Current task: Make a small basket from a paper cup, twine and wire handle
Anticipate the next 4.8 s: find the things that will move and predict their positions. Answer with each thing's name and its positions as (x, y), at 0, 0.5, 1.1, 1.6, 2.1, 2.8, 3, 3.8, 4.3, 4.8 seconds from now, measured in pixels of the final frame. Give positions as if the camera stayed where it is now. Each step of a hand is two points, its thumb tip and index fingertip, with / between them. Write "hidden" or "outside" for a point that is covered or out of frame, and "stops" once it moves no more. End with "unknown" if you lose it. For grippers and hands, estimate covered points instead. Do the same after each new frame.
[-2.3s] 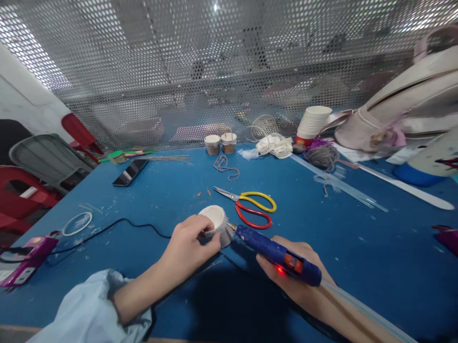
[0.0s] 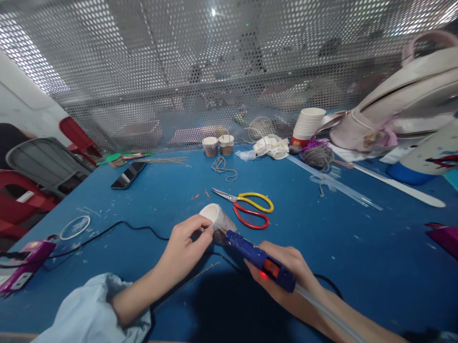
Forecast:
blue hot glue gun: (258, 258) (258, 259) (265, 259) (271, 256) (274, 255) (273, 256) (273, 255) stops
left hand: (211, 227)/(214, 237) (210, 227)/(212, 238) (205, 228)/(207, 234) (210, 234)/(211, 239) (216, 233)/(213, 240) (215, 241)/(213, 234) (212, 239)/(213, 233) (214, 239)/(214, 235) (221, 233)/(215, 239) (213, 239)/(217, 217)
right hand: (251, 263)/(256, 274) (252, 265)/(256, 275) (254, 262)/(260, 273) (257, 254)/(271, 273) (260, 254)/(272, 271) (261, 254)/(271, 271) (260, 254)/(270, 271) (260, 253)/(267, 267) stops

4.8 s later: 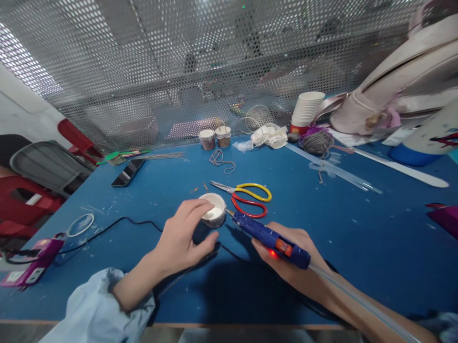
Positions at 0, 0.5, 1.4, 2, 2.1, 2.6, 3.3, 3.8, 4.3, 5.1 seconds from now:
paper cup wrapped in grey twine: (213, 210) (210, 210) (213, 209) (218, 210) (219, 211) (223, 213) (228, 224) (231, 232) (225, 218) (224, 213)
blue hot glue gun: (269, 238) (271, 237) (271, 216) (269, 228) (269, 227) (268, 228) (276, 219) (274, 214) (273, 224) (266, 227)
left hand: (211, 229)/(214, 208) (182, 196)/(185, 197) (210, 217)/(217, 206) (210, 215)/(213, 217) (212, 215)/(215, 216) (215, 218)/(217, 218) (213, 215)/(219, 217) (221, 217)/(220, 220) (216, 216)/(215, 219) (214, 218)/(218, 221)
right hand: (257, 239)/(264, 251) (258, 235)/(266, 251) (257, 223)/(257, 236) (253, 235)/(259, 244) (253, 235)/(259, 245) (252, 236)/(260, 248) (256, 225)/(258, 238) (253, 221)/(254, 230) (253, 230)/(255, 246) (250, 236)/(255, 256)

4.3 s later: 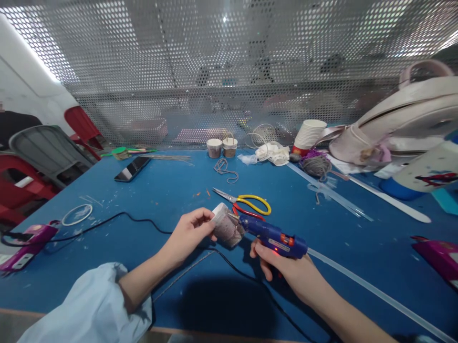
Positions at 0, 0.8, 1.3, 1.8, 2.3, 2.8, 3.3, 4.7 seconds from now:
blue hot glue gun: (273, 236) (266, 239) (264, 247) (265, 250) (265, 251) (263, 253) (261, 255) (267, 253)
right hand: (253, 239)/(253, 256) (250, 245)/(252, 266) (251, 253)/(262, 266) (254, 251)/(267, 267) (253, 251)/(268, 267) (254, 253)/(269, 270) (252, 257)/(264, 272) (257, 253)/(267, 269)

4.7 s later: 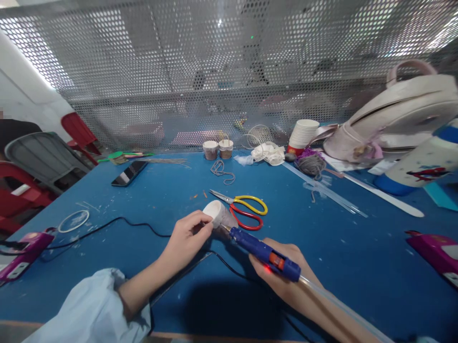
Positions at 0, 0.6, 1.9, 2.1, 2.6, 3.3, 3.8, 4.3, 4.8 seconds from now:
paper cup wrapped in grey twine: (220, 219) (216, 219) (214, 213) (217, 215) (220, 216) (218, 213) (222, 216) (226, 212) (229, 213)
blue hot glue gun: (263, 252) (267, 251) (273, 249) (275, 248) (277, 248) (275, 245) (286, 228) (275, 214) (266, 224)
left hand: (212, 223)/(215, 229) (206, 227)/(205, 231) (226, 225)/(217, 227) (227, 233)/(220, 225) (219, 232)/(222, 232) (225, 232)/(220, 227) (211, 228)/(224, 222) (216, 209)/(218, 212) (226, 199)/(222, 208)
right hand: (254, 253)/(263, 269) (255, 251)/(269, 269) (260, 246)/(271, 265) (262, 246)/(274, 265) (264, 245)/(275, 264) (263, 245)/(269, 260) (268, 233)/(267, 240) (262, 222)/(265, 233) (256, 229)/(254, 233)

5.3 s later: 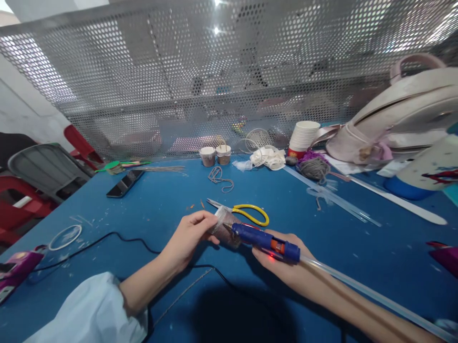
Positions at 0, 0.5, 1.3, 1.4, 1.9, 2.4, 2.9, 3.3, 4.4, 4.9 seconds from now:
blue hot glue gun: (265, 241) (264, 244) (265, 244) (265, 245) (264, 249) (264, 254) (271, 253) (272, 251) (278, 241) (278, 241)
left hand: (220, 216)/(219, 226) (220, 216)/(221, 227) (221, 218)/(221, 229) (221, 218)/(221, 229) (222, 221)/(222, 230) (221, 224)/(221, 233) (221, 223)/(220, 231) (216, 225)/(215, 234) (231, 262)/(226, 237) (236, 254)/(220, 251)
right hand: (254, 248)/(257, 255) (253, 251)/(259, 261) (254, 251)/(254, 256) (254, 251)/(256, 257) (254, 254)/(260, 264) (258, 262)/(258, 265) (261, 257)/(267, 267) (261, 255)/(268, 266) (267, 245)/(269, 254) (268, 246)/(272, 256)

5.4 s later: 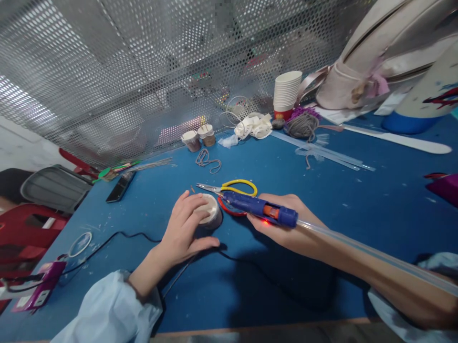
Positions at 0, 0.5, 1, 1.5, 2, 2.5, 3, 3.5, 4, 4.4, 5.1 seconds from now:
blue hot glue gun: (261, 209) (259, 207) (259, 208) (257, 211) (249, 219) (250, 219) (250, 218) (248, 225) (249, 222) (248, 225) (249, 228)
left hand: (218, 244)/(212, 215) (220, 233)/(211, 220) (215, 216)/(210, 221) (206, 215)/(205, 215) (207, 215)/(206, 207) (207, 213)/(211, 212) (209, 212)/(211, 212) (208, 214)/(211, 212) stops
right hand: (250, 215)/(256, 223) (251, 213)/(252, 221) (250, 215)/(253, 223) (248, 218)/(250, 224) (243, 226)/(251, 233) (242, 225)/(247, 232) (241, 226)/(245, 231) (242, 233)/(248, 239) (241, 228)/(253, 237) (242, 231)/(252, 240) (248, 236)/(249, 240)

